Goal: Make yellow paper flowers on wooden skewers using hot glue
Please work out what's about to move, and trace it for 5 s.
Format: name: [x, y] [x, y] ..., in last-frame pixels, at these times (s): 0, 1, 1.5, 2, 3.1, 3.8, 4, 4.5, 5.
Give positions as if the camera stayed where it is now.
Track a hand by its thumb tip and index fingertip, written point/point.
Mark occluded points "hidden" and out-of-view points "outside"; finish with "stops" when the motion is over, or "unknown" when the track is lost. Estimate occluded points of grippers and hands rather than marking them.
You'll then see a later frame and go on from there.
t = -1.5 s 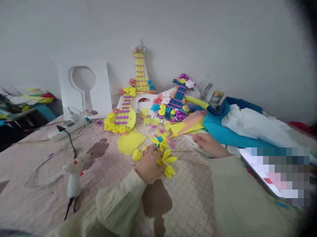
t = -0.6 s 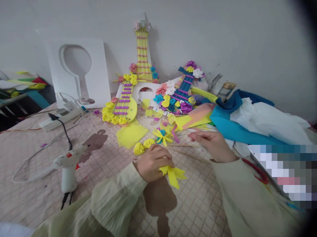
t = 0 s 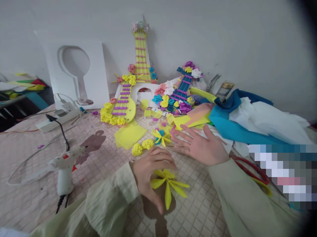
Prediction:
yellow paper flower with long pointed petals: [168, 182] [168, 182] [168, 182] [167, 183] [184, 161] [168, 153] [168, 155] [168, 157] [167, 155]
left hand: [165, 216]/[178, 173] [140, 132]/[140, 133] [134, 134]/[131, 130] [127, 125]/[146, 122] [178, 150]/[174, 142] [172, 157]/[172, 149] [171, 158]/[171, 153] [174, 160]/[169, 158] [169, 154]/[166, 151]
right hand: [204, 125]/[180, 126] [190, 135]/[169, 144] [172, 158]/[170, 161] [160, 181]/[157, 174] [177, 146]/[174, 141] [174, 157]/[176, 155] [174, 156]/[174, 152] [173, 154]/[174, 152] [188, 153]/[188, 155]

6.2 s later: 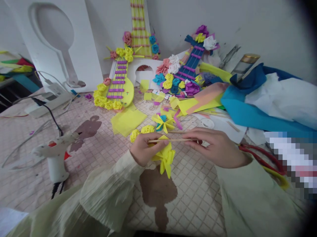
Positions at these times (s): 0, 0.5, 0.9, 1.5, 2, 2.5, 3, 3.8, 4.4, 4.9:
yellow paper flower with long pointed petals: [165, 154] [167, 158] [166, 157] [166, 159] [165, 164] [167, 162] [167, 160] [169, 163] [170, 159] [168, 157]
wooden skewer: [174, 140] [175, 145] [177, 144] [184, 146] [181, 150] [183, 147] [179, 144] stops
left hand: [169, 142]/[170, 143] [172, 148]/[173, 146] [170, 146]/[172, 145] [171, 148]/[173, 147] [174, 155]/[179, 149] [174, 154]/[176, 140] [174, 150]/[173, 150] [172, 146]/[173, 151] [172, 148]/[173, 147] [171, 145]/[173, 145]
right hand: [186, 143]/[180, 140] [179, 148]/[176, 147] [195, 130]/[194, 134] [202, 126]/[205, 135] [174, 153]/[173, 152] [176, 147]/[178, 154] [176, 146]/[176, 149] [178, 146]/[175, 148] [177, 146]/[178, 150] [176, 147]/[177, 146]

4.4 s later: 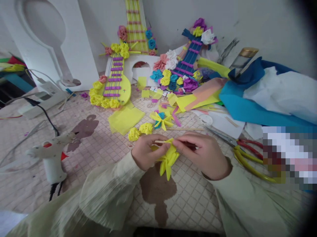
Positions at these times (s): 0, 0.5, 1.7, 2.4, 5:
yellow paper flower with long pointed petals: [168, 157] [167, 155] [165, 151] [164, 150] [162, 143]
wooden skewer: [178, 142] [179, 143] [179, 143] [179, 142] [186, 140]
white hot glue gun: [52, 156] [52, 156] [52, 156] [52, 156] [83, 182]
left hand: [170, 145]/[171, 144] [169, 143]/[171, 142] [169, 143]/[169, 138] [169, 145]/[169, 138] [108, 191]/[107, 174]

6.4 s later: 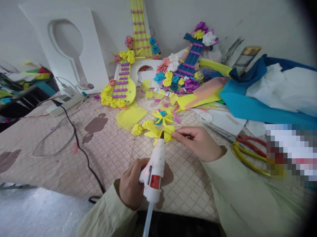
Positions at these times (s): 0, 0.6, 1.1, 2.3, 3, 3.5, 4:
white hot glue gun: [155, 171] [156, 172] [158, 172] [160, 173] [159, 174] [89, 146] [78, 136]
left hand: [155, 174]/[150, 166] [154, 175]/[152, 167] [152, 173]/[153, 168] [148, 176]/[152, 170] [149, 174]/[153, 166] [101, 154]/[102, 157] [85, 145]/[76, 147]

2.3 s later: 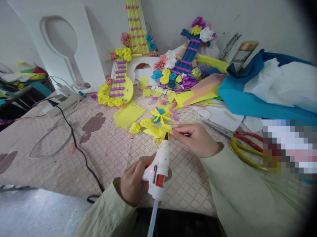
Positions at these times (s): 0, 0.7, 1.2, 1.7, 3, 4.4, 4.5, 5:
white hot glue gun: [158, 170] [157, 172] [86, 146] [75, 136] stops
left hand: [147, 174]/[151, 168] [147, 172]/[151, 164] [99, 153]/[100, 156] [83, 146]/[74, 147] [169, 137]/[165, 131] [167, 139]/[165, 133] [167, 139]/[164, 133] [166, 138]/[164, 136]
right hand: [171, 132]/[170, 140] [171, 132]/[172, 140] [172, 131]/[171, 134] [172, 131]/[170, 133] [173, 128]/[173, 135] [171, 136]/[173, 133] [171, 136]/[174, 134] [170, 136]/[176, 138]

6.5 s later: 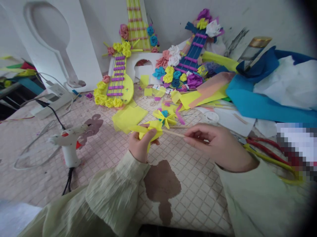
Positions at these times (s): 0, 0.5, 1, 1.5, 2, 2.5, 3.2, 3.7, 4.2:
yellow paper flower with long pointed petals: [149, 132] [172, 147] [175, 142] [175, 144] [169, 152] [170, 150] [176, 146] stops
wooden skewer: [184, 136] [197, 135] [201, 128] [198, 131] [188, 161] [191, 148] [195, 140] stops
left hand: [156, 129]/[152, 128] [183, 156]/[175, 139] [183, 155]/[173, 138] [184, 159]/[175, 138] [181, 157]/[178, 148] [180, 157]/[177, 151] [178, 157]/[185, 147] [177, 155]/[183, 153] [177, 158]/[183, 154]
right hand: [186, 139]/[186, 138] [182, 147]/[182, 149] [185, 137]/[194, 146] [185, 136]/[186, 142] [187, 147]/[177, 149] [181, 146]/[177, 145] [184, 142]/[181, 139] [183, 143]/[182, 140] [183, 143]/[182, 143]

